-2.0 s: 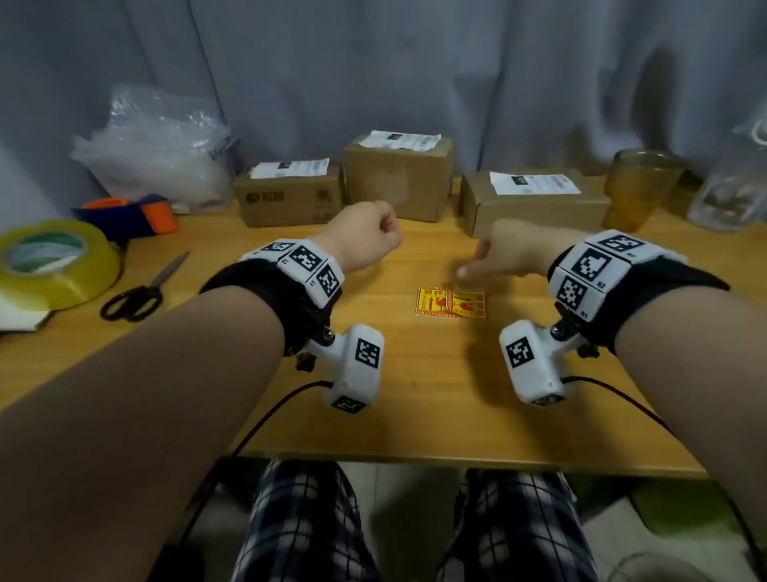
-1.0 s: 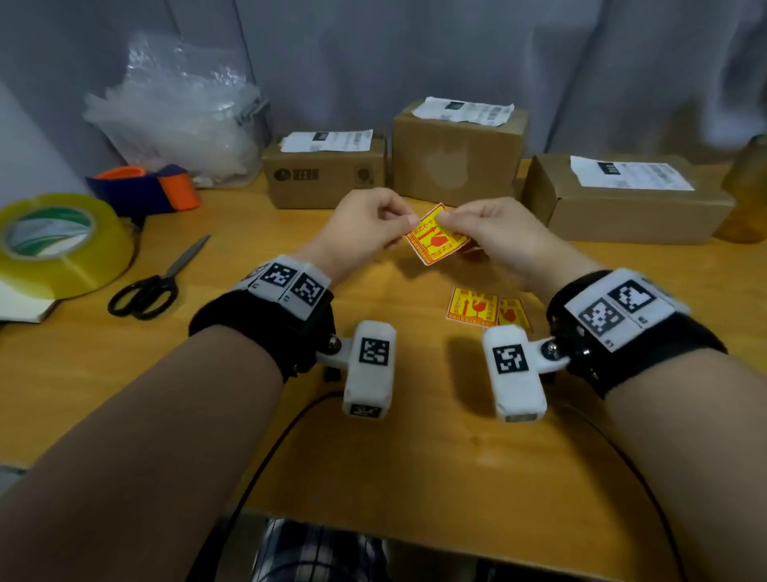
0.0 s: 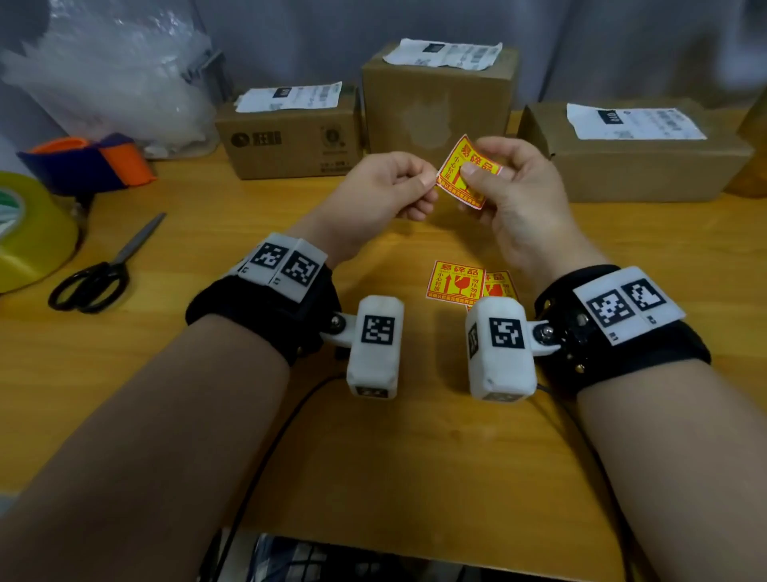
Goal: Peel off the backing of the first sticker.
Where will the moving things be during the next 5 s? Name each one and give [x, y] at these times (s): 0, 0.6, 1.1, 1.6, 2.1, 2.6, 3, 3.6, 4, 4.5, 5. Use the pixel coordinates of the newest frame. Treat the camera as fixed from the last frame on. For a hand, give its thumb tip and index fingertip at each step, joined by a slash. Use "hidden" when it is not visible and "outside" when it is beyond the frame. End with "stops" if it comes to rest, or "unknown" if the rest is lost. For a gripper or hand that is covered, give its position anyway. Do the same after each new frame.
yellow and red fragile sticker: [467, 173] [464, 179] [465, 175] [463, 176] [446, 167] [440, 168] [435, 174] [440, 192] [437, 194] [434, 199] [437, 201]
right hand: [460, 164]/[474, 142] [456, 171]/[468, 146] [460, 168]/[476, 145] [458, 171]/[472, 148] [451, 175]/[471, 147] [447, 177]/[445, 165] [448, 182]/[441, 175] [448, 182]/[440, 174] [444, 186]/[438, 179] [440, 187]/[436, 186] [443, 189]/[437, 190]

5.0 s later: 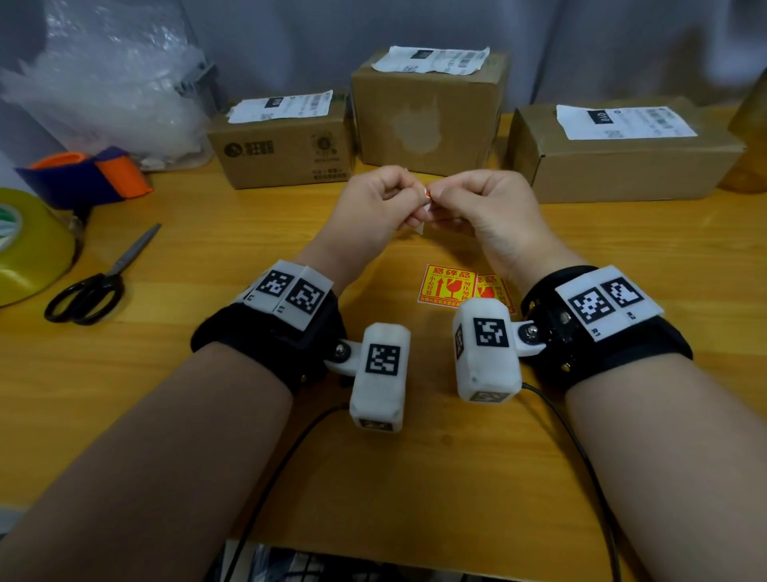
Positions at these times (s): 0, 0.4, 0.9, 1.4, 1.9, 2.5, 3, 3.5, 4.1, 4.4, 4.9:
yellow and red fragile sticker: [427, 205] [426, 207] [426, 205] [426, 209] [418, 186] [416, 184] [417, 181] [417, 180] [418, 181] [422, 183] [422, 196]
left hand: [419, 194]/[428, 198] [420, 195]/[428, 199] [422, 196]/[427, 199] [423, 201]/[429, 203] [424, 192]/[430, 198] [420, 194]/[427, 197] [423, 203]/[428, 202] [421, 208]/[426, 204] [420, 208]/[426, 206] [426, 209]/[429, 210] [420, 209]/[423, 215]
right hand: [432, 193]/[426, 194] [429, 195]/[424, 195] [431, 194]/[424, 196] [433, 193]/[425, 198] [435, 191]/[425, 187] [429, 199]/[419, 178] [430, 195]/[424, 193] [429, 196]/[425, 202] [433, 201]/[425, 203] [433, 207]/[427, 206] [429, 211]/[424, 212]

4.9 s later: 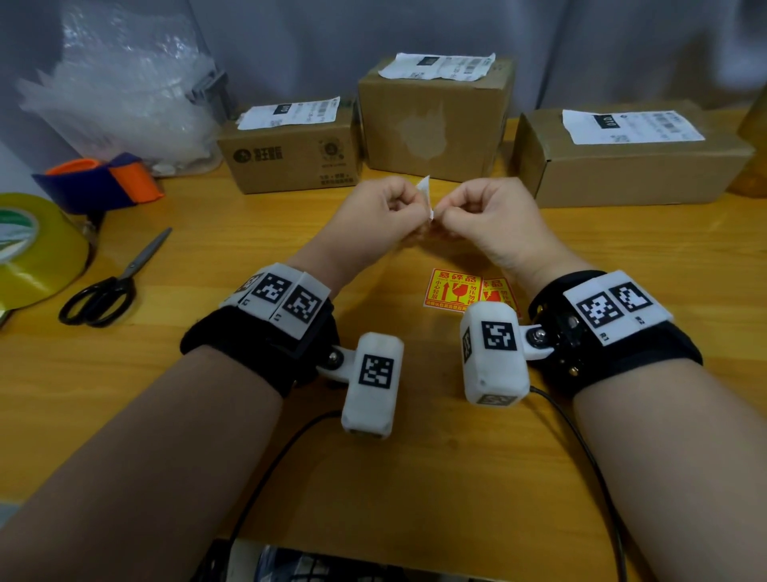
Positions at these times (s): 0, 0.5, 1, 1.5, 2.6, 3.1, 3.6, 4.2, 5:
yellow and red fragile sticker: [428, 200] [427, 207] [427, 208] [420, 201] [422, 206] [424, 207] [418, 202] [414, 204] [400, 205]
white sticker backing paper: hidden hidden hidden hidden hidden hidden [408, 202] [397, 206] [386, 208]
left hand: [426, 214]/[429, 220] [433, 214]/[426, 225] [426, 219]/[429, 229] [422, 215]/[427, 223] [420, 205]/[427, 221] [424, 204]/[425, 214] [404, 200]/[403, 208] [391, 202]/[389, 212] [390, 183]/[396, 195]
right hand: [435, 216]/[430, 217] [432, 219]/[429, 221] [434, 221]/[430, 223] [427, 209]/[424, 215] [424, 208]/[427, 213] [426, 202]/[422, 206] [422, 194]/[420, 199] [427, 195]/[423, 198] [395, 185]/[393, 187]

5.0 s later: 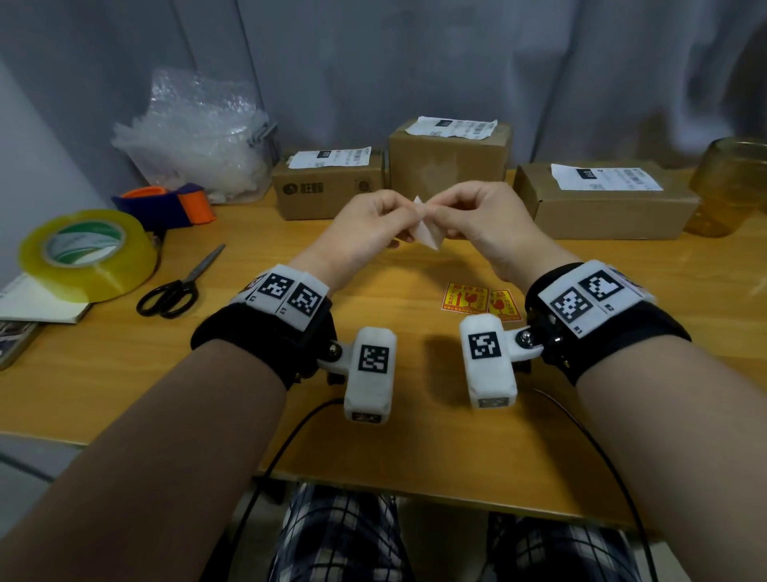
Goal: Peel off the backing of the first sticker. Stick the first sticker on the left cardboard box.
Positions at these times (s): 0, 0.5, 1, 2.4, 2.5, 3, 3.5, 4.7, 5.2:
yellow and red fragile sticker: [428, 226] [430, 227] [431, 212] [503, 213] [479, 213] [440, 198] [435, 196] [342, 194] [349, 183]
white sticker backing paper: [419, 226] [420, 225] [414, 215] [337, 242] [367, 251] [410, 261] [422, 273] stops
left hand: [422, 209]/[425, 218] [420, 203]/[421, 215] [406, 201]/[413, 211] [329, 219]/[333, 232] [368, 227]/[363, 242] [426, 241]/[424, 247] [412, 192]/[414, 215] [339, 205]/[339, 187] [334, 196]/[286, 157]
right hand: [424, 211]/[423, 212] [423, 208]/[421, 213] [437, 202]/[441, 206] [508, 204]/[512, 209] [489, 204]/[492, 207] [451, 184]/[440, 198] [436, 178]/[432, 195] [356, 186]/[357, 191] [347, 178]/[358, 180]

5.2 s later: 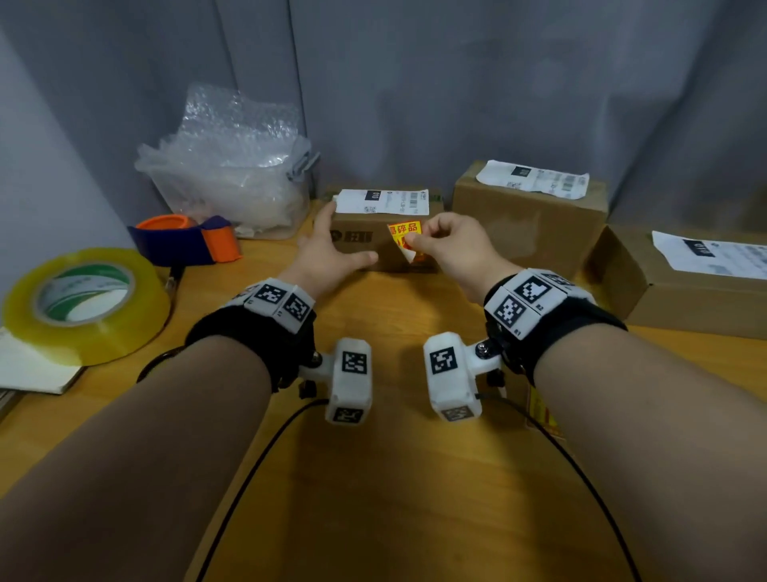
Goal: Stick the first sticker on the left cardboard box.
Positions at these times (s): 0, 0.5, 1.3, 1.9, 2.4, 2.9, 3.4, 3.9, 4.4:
yellow and red fragile sticker: [407, 240] [449, 237] [444, 249] [443, 243] [441, 243] [441, 244] [440, 247] [442, 249] [441, 253]
small printed cardboard box: [381, 230] [399, 239] [403, 251] [405, 250] [406, 249] [404, 249] [404, 252] [410, 254] [401, 256]
left hand: [387, 254]/[332, 200] [388, 288]/[361, 199] [383, 302]/[404, 202] [383, 295]/[417, 214] [386, 290]/[423, 234] [386, 291]/[420, 224] [381, 297]/[414, 218] [386, 295]/[428, 258] [384, 303]/[394, 220]
right hand: [405, 234]/[420, 239] [443, 226]/[470, 243] [436, 228]/[468, 246] [436, 223]/[464, 239] [440, 222]/[465, 243] [440, 222]/[465, 238] [427, 225]/[465, 193] [451, 268]/[461, 206] [420, 283]/[462, 206]

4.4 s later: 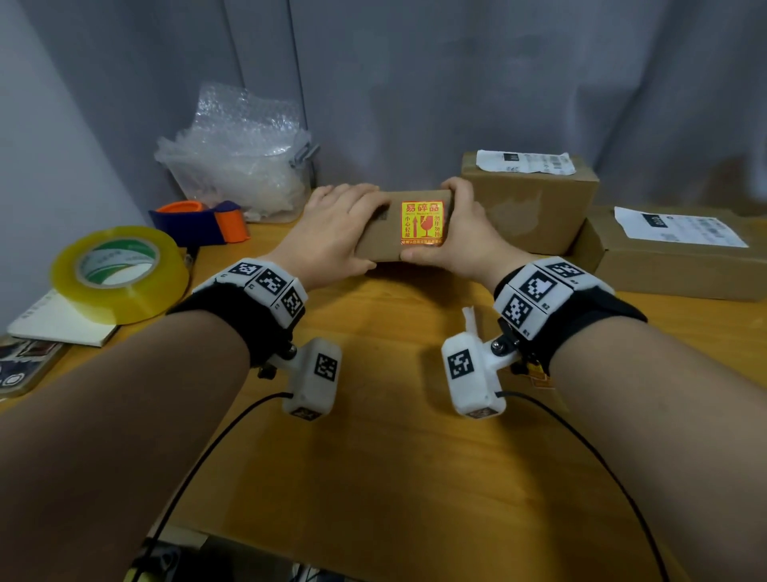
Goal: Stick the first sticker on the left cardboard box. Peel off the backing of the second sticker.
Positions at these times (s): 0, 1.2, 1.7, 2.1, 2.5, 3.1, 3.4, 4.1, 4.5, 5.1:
yellow and red fragile sticker: [422, 223] [422, 226] [417, 234] [404, 232] [393, 228] [398, 233] stops
small printed cardboard box: [388, 227] [398, 229] [396, 237] [389, 226] [383, 211] [390, 228] stops
yellow and red fragile sticker: [520, 357] [520, 357] [520, 357] [520, 357] [520, 357] [520, 357] [520, 357] [518, 347] [514, 316] [514, 315]
left hand: [374, 268]/[382, 196] [374, 270]/[383, 191] [411, 245]/[394, 192] [394, 216]/[394, 192] [381, 210]/[386, 188] [481, 216]/[481, 207] [499, 292]/[495, 283] [485, 307]/[485, 301] [495, 289]/[489, 286] [479, 287]/[485, 295]
right hand: [404, 249]/[442, 183] [440, 225]/[450, 192] [421, 243]/[450, 201] [425, 211]/[437, 196] [443, 214]/[430, 200] [533, 247]/[536, 251] [518, 344]/[533, 330] [504, 362]/[526, 335] [494, 317]/[500, 316] [492, 298]/[492, 297]

